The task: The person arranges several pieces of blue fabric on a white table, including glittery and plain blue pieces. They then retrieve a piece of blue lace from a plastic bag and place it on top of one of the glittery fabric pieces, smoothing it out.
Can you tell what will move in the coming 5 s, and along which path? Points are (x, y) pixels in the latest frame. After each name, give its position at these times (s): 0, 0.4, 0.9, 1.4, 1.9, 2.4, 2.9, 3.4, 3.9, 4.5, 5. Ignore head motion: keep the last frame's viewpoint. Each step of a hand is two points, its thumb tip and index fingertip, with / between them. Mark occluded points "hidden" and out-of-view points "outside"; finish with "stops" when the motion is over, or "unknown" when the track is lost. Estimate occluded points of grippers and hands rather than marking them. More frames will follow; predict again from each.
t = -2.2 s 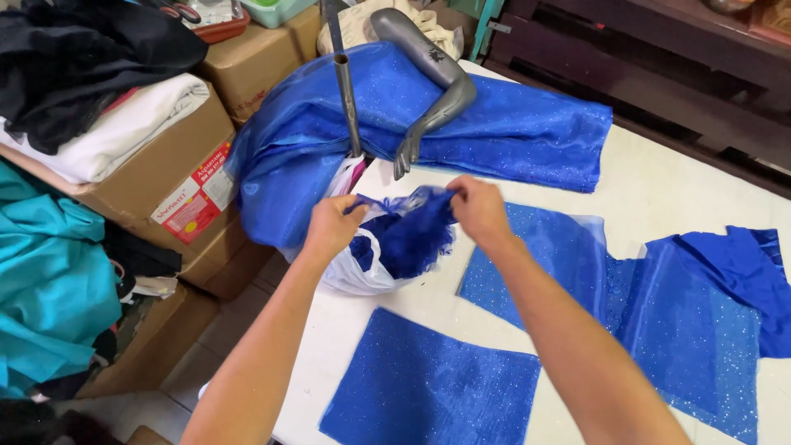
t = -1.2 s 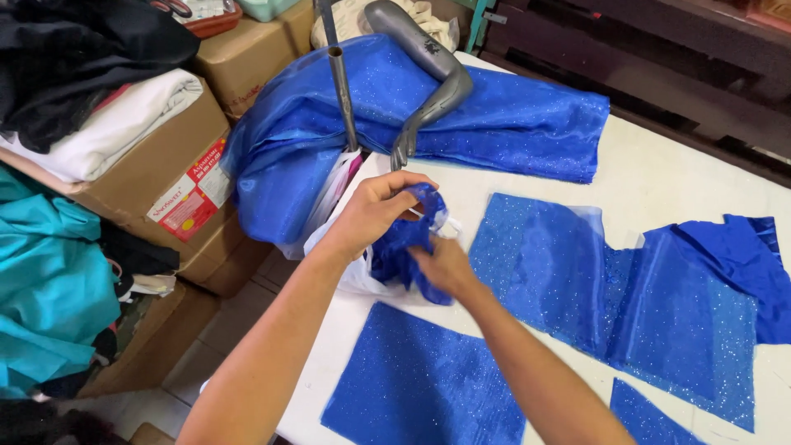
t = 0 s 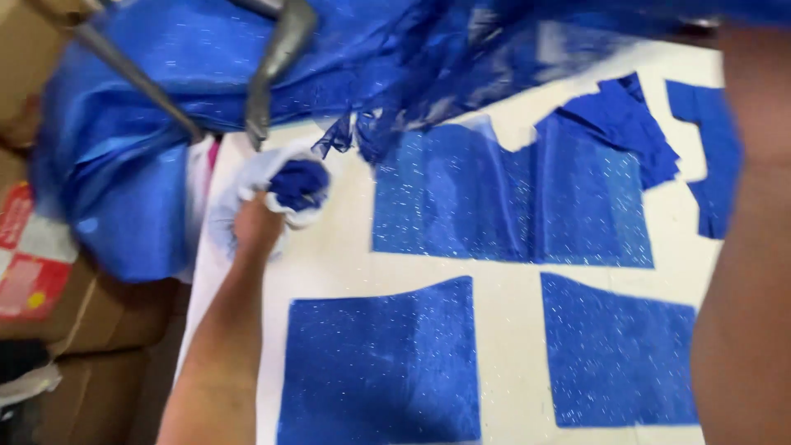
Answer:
blue floral lace piece: (588, 165) outside (720, 407) (711, 402) (773, 402) (746, 387) (749, 384) (751, 371) outside outside outside
white plastic bag: (266, 204) (262, 173) stops
left hand: (275, 209)/(268, 199) (292, 208)/(266, 169) (511, 388)/(490, 310) (692, 428)/(681, 408) outside outside outside/(750, 424) (787, 407)/outside outside outside outside

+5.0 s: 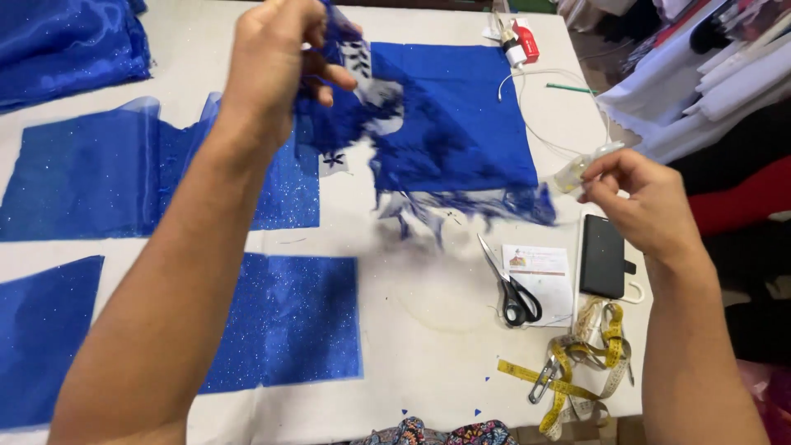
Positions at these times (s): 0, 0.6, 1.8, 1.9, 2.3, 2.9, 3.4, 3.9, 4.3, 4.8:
blue floral lace piece: (414, 155) (331, 179) (510, 116) (526, 143) (457, 291) (443, 302) (445, 297) (437, 297) (448, 264) (463, 162)
left hand: (320, 24)/(314, 42) (330, 98)/(327, 129) (388, 83)/(400, 96) (392, 130)/(402, 134) (404, 342)/(407, 333) (378, 353)/(370, 347) (397, 342)/(384, 349) (399, 334)/(400, 338) (377, 254)/(376, 264) (377, 166)/(377, 169)
right hand: (588, 188)/(587, 184) (375, 202)/(391, 157) (746, 65)/(722, 66) (741, 137)/(717, 132) (578, 365)/(570, 357) (544, 341)/(544, 337) (558, 323)/(558, 326) (484, 280)/(495, 277) (535, 228)/(535, 220) (569, 172)/(577, 164)

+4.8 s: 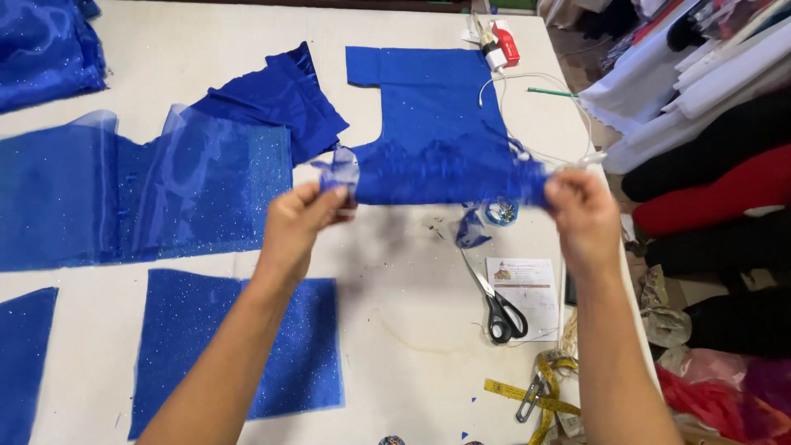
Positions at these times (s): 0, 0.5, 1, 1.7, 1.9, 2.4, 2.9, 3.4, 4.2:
blue floral lace piece: (439, 176) (414, 296) (407, 296) (407, 301) (408, 301) (398, 302) (399, 301) (409, 298) (407, 287)
black-handled scissors: (498, 307) (498, 307) (493, 303) (528, 320) (535, 329) stops
left hand: (344, 189)/(345, 191) (341, 345)/(327, 352) (336, 342)/(332, 348) (332, 341)/(329, 343) (334, 340)/(325, 340) (331, 338)/(327, 347) (330, 340)/(325, 350) (330, 339)/(325, 349) (436, 332)/(436, 325)
right hand: (546, 189)/(554, 180) (470, 343)/(474, 334) (494, 324)/(505, 311) (518, 336)/(526, 321) (432, 296)/(432, 285) (396, 277)/(402, 281) (406, 287)/(405, 281) (379, 352)/(388, 314) (457, 333)/(470, 326)

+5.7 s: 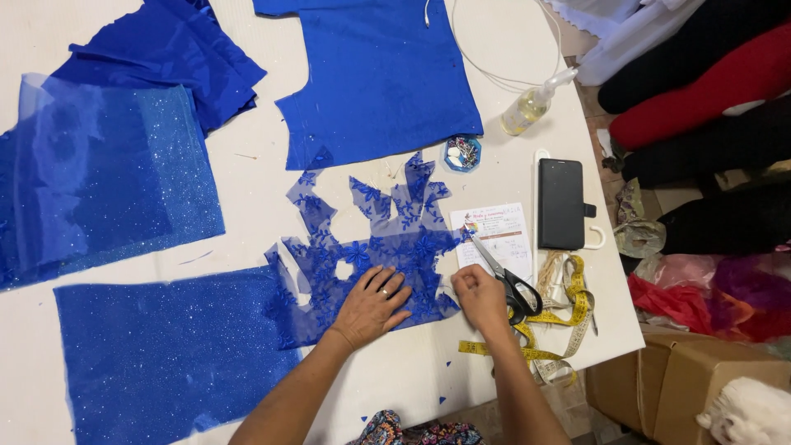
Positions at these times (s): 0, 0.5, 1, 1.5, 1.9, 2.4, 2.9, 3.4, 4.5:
left hand: (413, 314)/(408, 291) (413, 315)/(409, 290) (415, 316)/(409, 290) (433, 304)/(421, 282) (432, 304)/(428, 270) (433, 305)/(430, 271) (417, 300)/(410, 274) (380, 326)/(377, 311) (380, 325)/(376, 311)
right hand: (452, 281)/(452, 280) (465, 284)/(468, 286) (434, 308)/(437, 280) (453, 285)/(455, 275) (440, 241)/(445, 239) (440, 240)/(438, 230) (466, 252)/(454, 238) (423, 270)/(434, 254) (462, 260)/(459, 251)

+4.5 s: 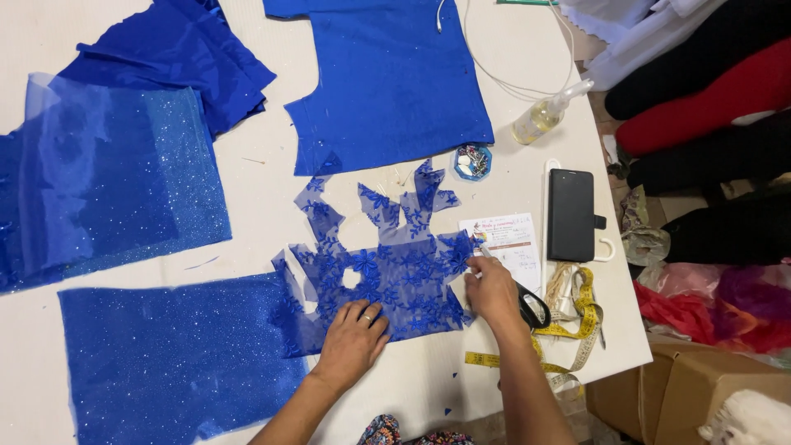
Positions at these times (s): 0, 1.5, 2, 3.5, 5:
blue floral lace piece: (374, 266) (372, 286) stops
left hand: (388, 335)/(384, 320) (307, 372)/(321, 348) (299, 364)/(305, 351) (302, 376)/(309, 359) (309, 360)/(318, 349)
right hand: (471, 271)/(468, 262) (438, 347)/(432, 329) (435, 344)/(431, 329) (441, 334)/(438, 336) (429, 339)/(429, 332)

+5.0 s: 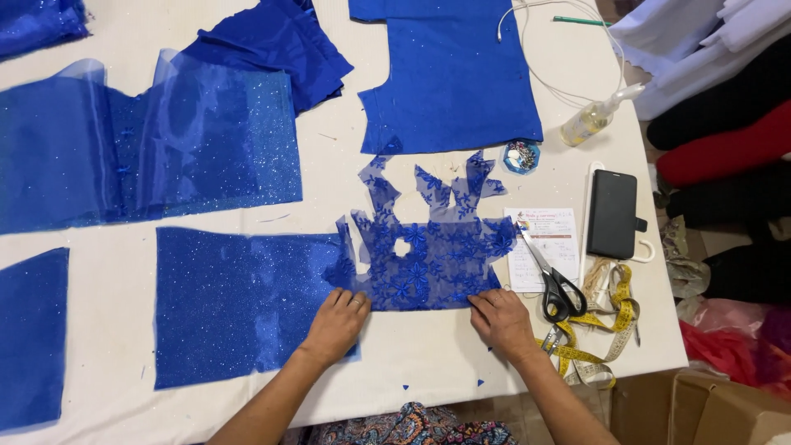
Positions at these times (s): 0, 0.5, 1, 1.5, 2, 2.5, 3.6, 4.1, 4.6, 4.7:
blue floral lace piece: (423, 253) (425, 251) (424, 244) (437, 175) (336, 92) outside (239, 287) (254, 289) stops
left hand: (359, 313)/(367, 304) (373, 313)/(369, 301) (366, 292)/(363, 287) (360, 179)/(359, 173) (200, 129)/(194, 114) outside (324, 346)/(321, 338) (337, 347)/(340, 341) stops
right hand: (471, 306)/(471, 300) (479, 295)/(475, 292) (487, 263)/(481, 263) (533, 133)/(521, 128) outside unknown

